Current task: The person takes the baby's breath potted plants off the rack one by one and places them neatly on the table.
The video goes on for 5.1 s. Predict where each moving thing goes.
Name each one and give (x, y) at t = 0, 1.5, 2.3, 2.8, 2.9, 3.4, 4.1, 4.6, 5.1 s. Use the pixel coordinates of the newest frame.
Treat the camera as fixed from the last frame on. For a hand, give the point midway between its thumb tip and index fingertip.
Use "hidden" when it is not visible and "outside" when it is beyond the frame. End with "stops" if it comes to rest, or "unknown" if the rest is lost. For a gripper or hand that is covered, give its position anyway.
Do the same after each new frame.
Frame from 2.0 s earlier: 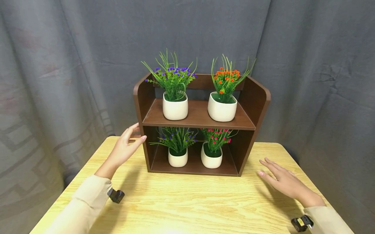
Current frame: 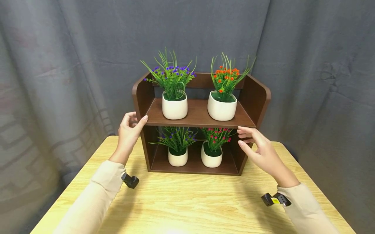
white pot with orange flowers: (223, 97) (223, 97) (223, 97) (224, 99) (224, 99) (228, 102) (237, 108) (245, 115) (256, 124)
right hand: (242, 137) (231, 99) (228, 99) (228, 101) (228, 101) (232, 105) (239, 113) (247, 122) (258, 132)

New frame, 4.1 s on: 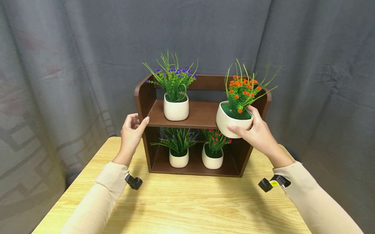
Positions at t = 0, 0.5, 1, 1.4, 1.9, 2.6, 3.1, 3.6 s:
white pot with orange flowers: (237, 110) (246, 116) (256, 125) (262, 132) (270, 144) (286, 162) (294, 173) (300, 182)
right hand: (240, 115) (248, 124) (258, 134) (264, 145) (271, 153) (292, 168) (304, 182) (312, 187)

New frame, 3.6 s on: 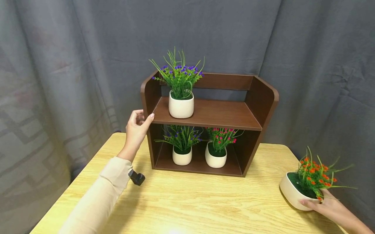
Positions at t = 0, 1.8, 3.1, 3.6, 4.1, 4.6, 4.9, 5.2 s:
right hand: (317, 190) (329, 183) (314, 153) (286, 147) (260, 141) (235, 131) (220, 127) (210, 122)

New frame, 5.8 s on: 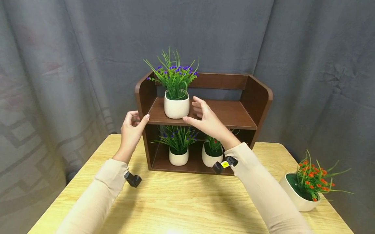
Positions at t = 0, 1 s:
right hand: (191, 106) (182, 95)

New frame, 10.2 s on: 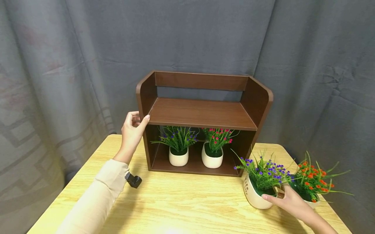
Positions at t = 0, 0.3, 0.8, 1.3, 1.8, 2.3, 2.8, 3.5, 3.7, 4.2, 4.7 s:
right hand: (274, 189) (277, 181) (283, 169) (281, 154) (280, 139) (270, 126) (266, 118) (260, 117) (259, 120) stops

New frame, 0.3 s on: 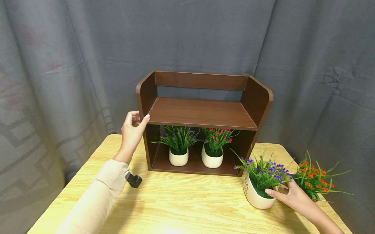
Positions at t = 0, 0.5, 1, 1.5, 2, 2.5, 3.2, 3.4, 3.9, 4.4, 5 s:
left hand: (145, 115) (145, 115) (145, 115) (145, 115) (145, 115) (145, 115) (145, 115) (145, 115) (144, 114) (144, 120) (163, 134)
right hand: (277, 181) (283, 169) (281, 154) (280, 139) (270, 126) (266, 118) (260, 117) (259, 119) stops

